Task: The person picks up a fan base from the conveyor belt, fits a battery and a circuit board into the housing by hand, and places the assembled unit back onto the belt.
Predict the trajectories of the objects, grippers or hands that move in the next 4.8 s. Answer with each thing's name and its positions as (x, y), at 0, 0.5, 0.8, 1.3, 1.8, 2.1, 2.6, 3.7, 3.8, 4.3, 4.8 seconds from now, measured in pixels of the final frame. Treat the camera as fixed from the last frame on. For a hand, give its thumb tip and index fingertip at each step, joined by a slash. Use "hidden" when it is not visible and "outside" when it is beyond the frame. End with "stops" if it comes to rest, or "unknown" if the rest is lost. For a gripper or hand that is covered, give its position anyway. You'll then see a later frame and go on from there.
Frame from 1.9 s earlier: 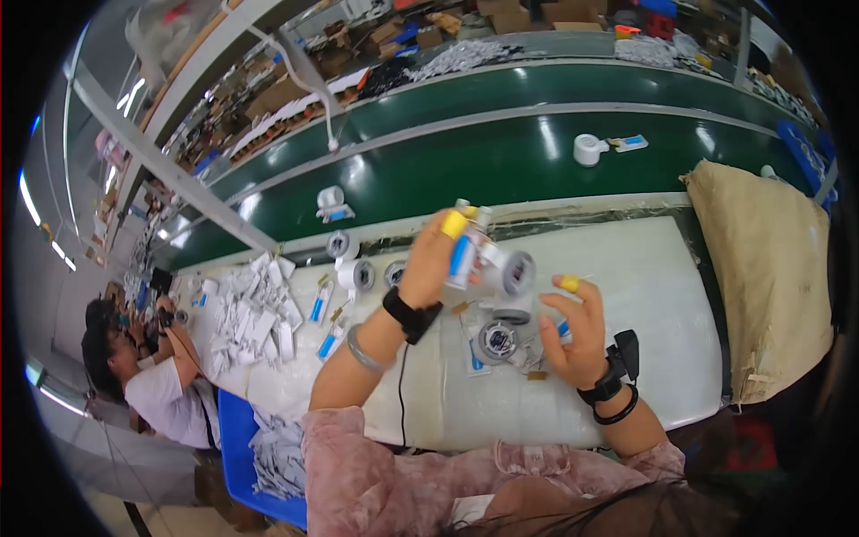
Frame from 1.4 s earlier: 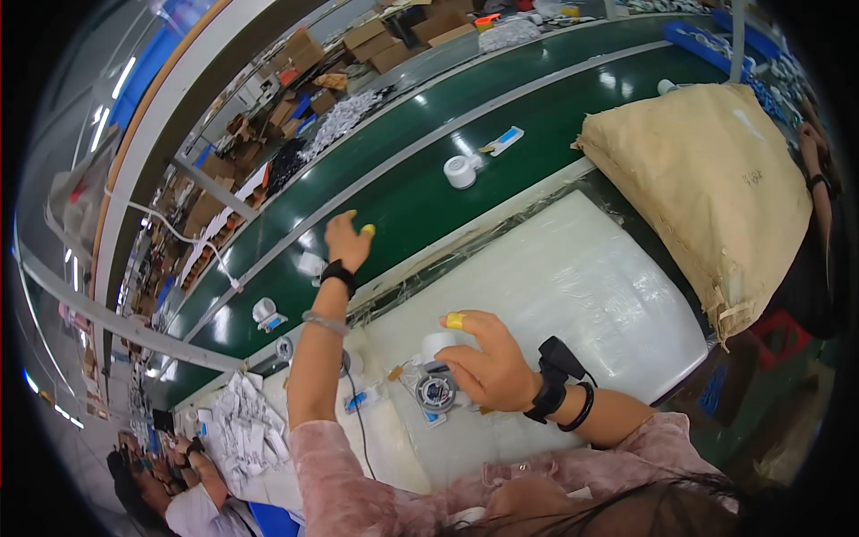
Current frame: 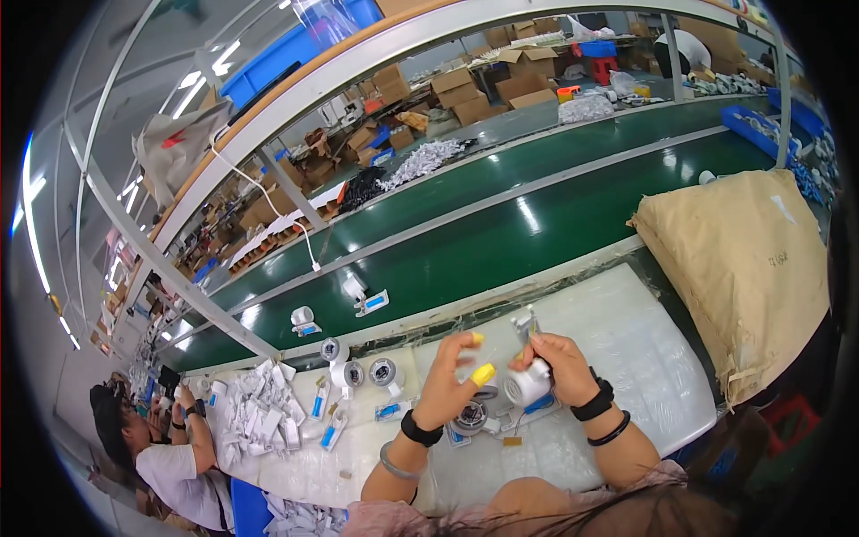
white handheld fan assembly with blue battery: (528, 373) (515, 402) (487, 385) (468, 376) (465, 370) (467, 375) (467, 377) (460, 344) (461, 322) (419, 292) (419, 292)
white handheld fan assembly with blue battery: (463, 427) (463, 427) (463, 427) (463, 427) (463, 427) (463, 427) (463, 427) (463, 427) (463, 427) (463, 427) (470, 388)
left hand: (493, 381)/(483, 344) (500, 391)/(509, 363) (485, 397)/(488, 359) (474, 369)/(485, 357) (482, 389)/(496, 361) (489, 396)/(499, 364) (498, 402)/(501, 368) (460, 317)/(476, 324) (454, 285)/(467, 293) (437, 366)/(434, 347) (457, 395)/(454, 387)
right hand: (540, 332)/(525, 358) (519, 392)/(521, 418) (513, 391)/(518, 380) (516, 372)/(511, 362) (512, 384)/(507, 376) (516, 385)/(508, 379) (515, 386)/(508, 378) (528, 359)/(524, 349) (536, 349)/(532, 339) (512, 379)/(505, 364) (488, 405)/(480, 381)

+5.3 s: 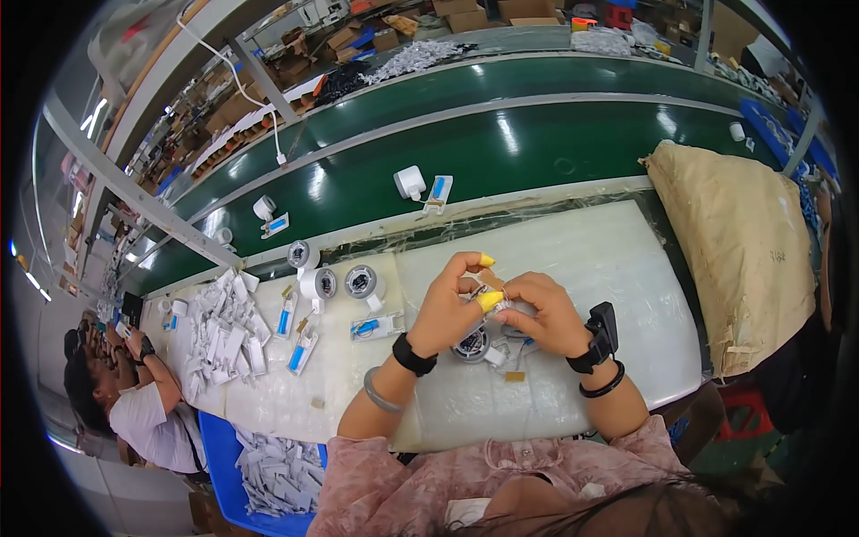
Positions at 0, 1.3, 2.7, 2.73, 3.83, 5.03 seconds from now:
white handheld fan assembly with blue battery: (491, 301) (478, 281) (495, 300) (495, 299) (481, 262) (405, 176)
white handheld fan assembly with blue battery: (486, 348) (486, 348) (486, 348) (486, 348) (486, 348) (517, 273)
left hand: (490, 297)/(488, 265) (487, 295)/(495, 277) (498, 321)/(509, 296) (499, 322)/(510, 297) (452, 222)/(468, 232) (511, 330)/(497, 282)
right hand: (502, 317)/(502, 291) (523, 293)/(527, 284) (520, 310)/(520, 303) (521, 310)/(520, 303) (531, 286)/(534, 265) (531, 261)/(532, 241)

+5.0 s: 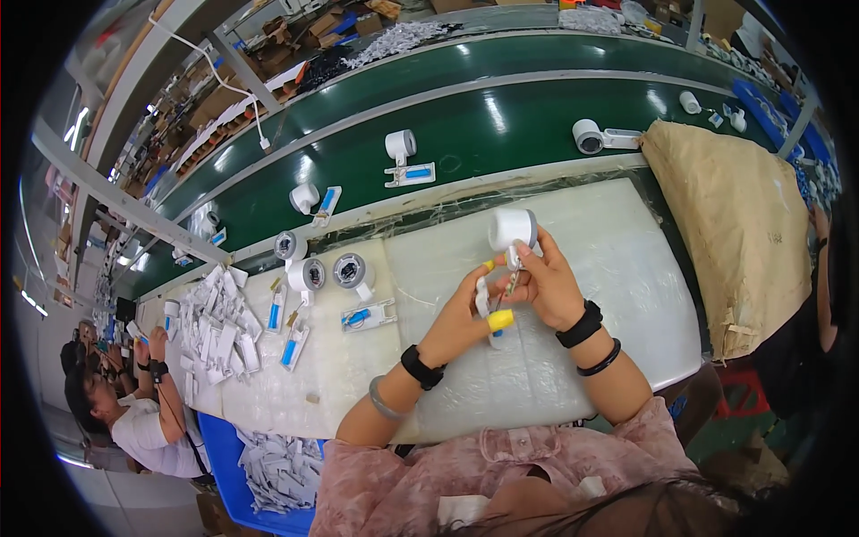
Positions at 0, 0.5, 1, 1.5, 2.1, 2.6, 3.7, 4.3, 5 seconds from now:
white handheld fan assembly with blue battery: (507, 258) (480, 283) (478, 333) (453, 304) stops
left hand: (503, 315)/(488, 266) (483, 319)/(490, 304) (467, 300)/(472, 298) (461, 290)/(476, 286) (471, 317)/(476, 283) (474, 320)/(476, 281) (480, 309)/(485, 290) (485, 311)/(495, 299) (478, 311)/(489, 297)
right hand: (522, 244)/(522, 223) (500, 298)/(484, 270) (501, 338)/(500, 343) (500, 286)/(500, 279) (491, 308)/(486, 303) stops

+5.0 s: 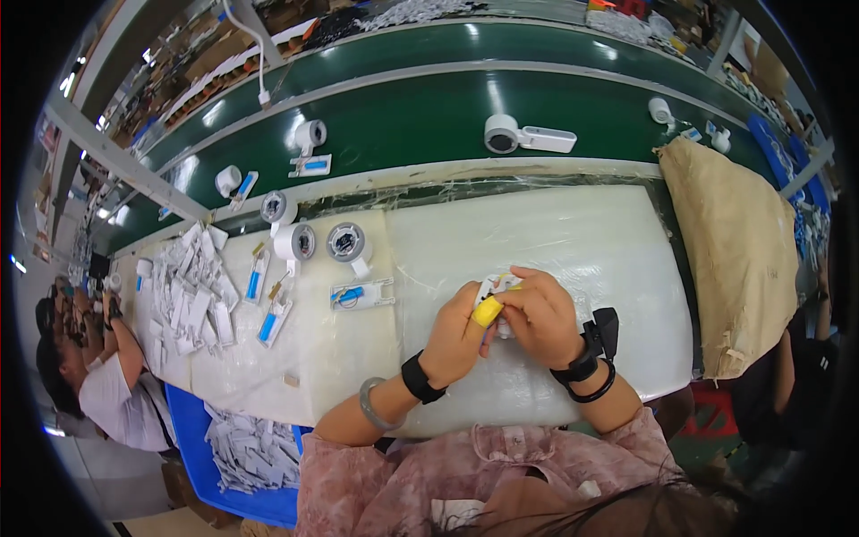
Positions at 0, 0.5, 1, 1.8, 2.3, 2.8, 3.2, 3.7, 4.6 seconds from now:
white handheld fan assembly with blue battery: (495, 298) (450, 194) (391, 107) stops
white handheld fan assembly with blue battery: (353, 259) (353, 259) (353, 259) (481, 301) (497, 283) (498, 273) (492, 312) (480, 294) (491, 296)
left hand: (489, 303)/(499, 289) (394, 151)/(418, 176) (345, 267)/(341, 253) (479, 297)/(485, 259) (487, 304)/(473, 252) (478, 286)/(474, 231) (474, 293)/(483, 267) (471, 274)/(488, 269) (475, 312)/(494, 276)
right hand: (503, 307)/(500, 299) (502, 291)/(505, 286) (499, 296)/(499, 292) (505, 302)/(501, 282) (505, 288)/(507, 281) (519, 280)/(519, 268) (504, 314)/(498, 306) (524, 279)/(526, 272) (505, 304)/(506, 295)

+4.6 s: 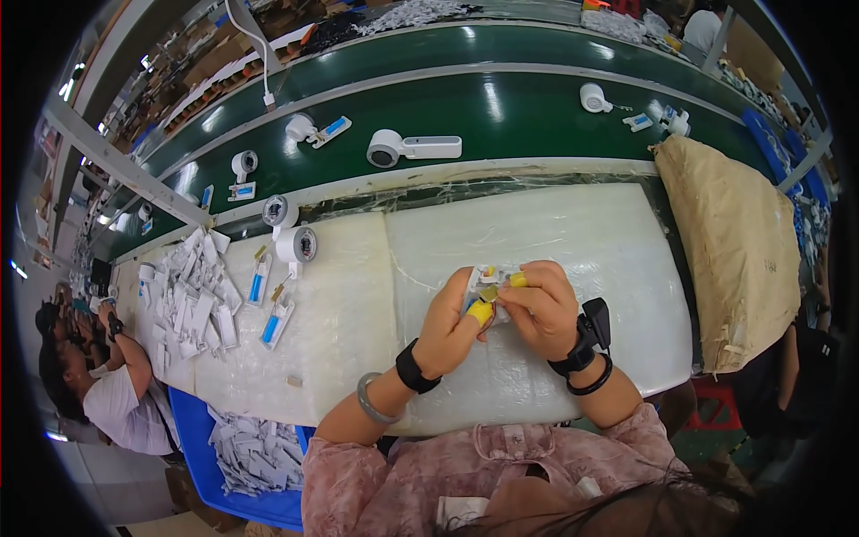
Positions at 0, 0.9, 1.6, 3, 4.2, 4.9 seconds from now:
white handheld fan assembly with blue battery: (489, 294) (489, 296) (494, 299) (447, 179) (348, 137) (348, 137)
white handheld fan assembly with blue battery: (291, 271) (291, 271) (291, 271) (291, 271) (452, 294) (462, 278)
left hand: (473, 310)/(492, 274) (490, 303)/(495, 274) (486, 309)/(496, 294) (425, 160)/(433, 160) (459, 332)/(468, 302) (463, 294)/(460, 257)
right hand: (502, 302)/(503, 293) (504, 301)/(505, 293) (501, 303)/(502, 295) (508, 278)/(504, 264) (498, 292)/(483, 278) (497, 314)/(484, 302)

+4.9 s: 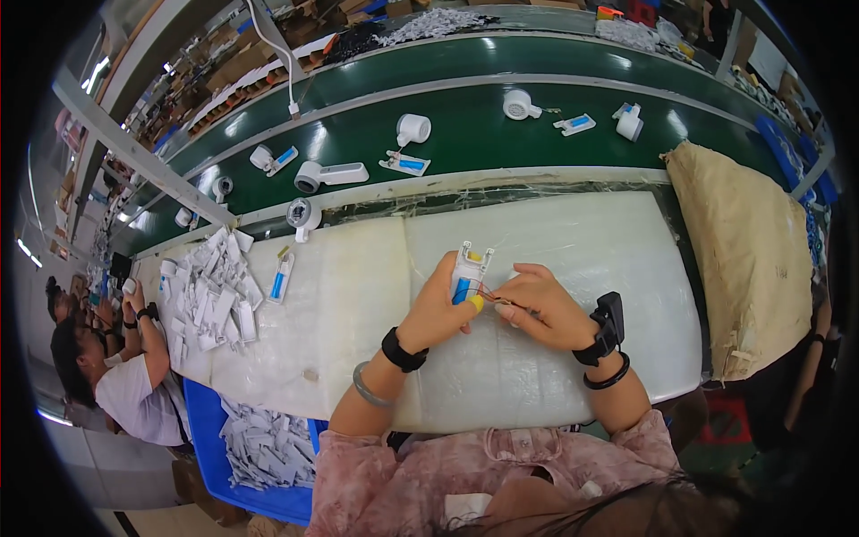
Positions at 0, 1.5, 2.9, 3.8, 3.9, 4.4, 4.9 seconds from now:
white handheld fan assembly with blue battery: (471, 279) (497, 295) (503, 297) (496, 298) (493, 298) (485, 306) (509, 298)
left hand: (474, 297)/(472, 261) (486, 309)/(499, 282) (496, 305)/(502, 280) (491, 296)/(499, 291) (487, 295)/(496, 291) (481, 296)/(489, 298) (505, 302)/(513, 277)
right hand: (506, 316)/(494, 304) (512, 302)/(513, 294) (516, 304)/(513, 301) (507, 308)/(504, 299) (502, 310)/(502, 300) (497, 309)/(498, 297) (515, 306)/(517, 297)

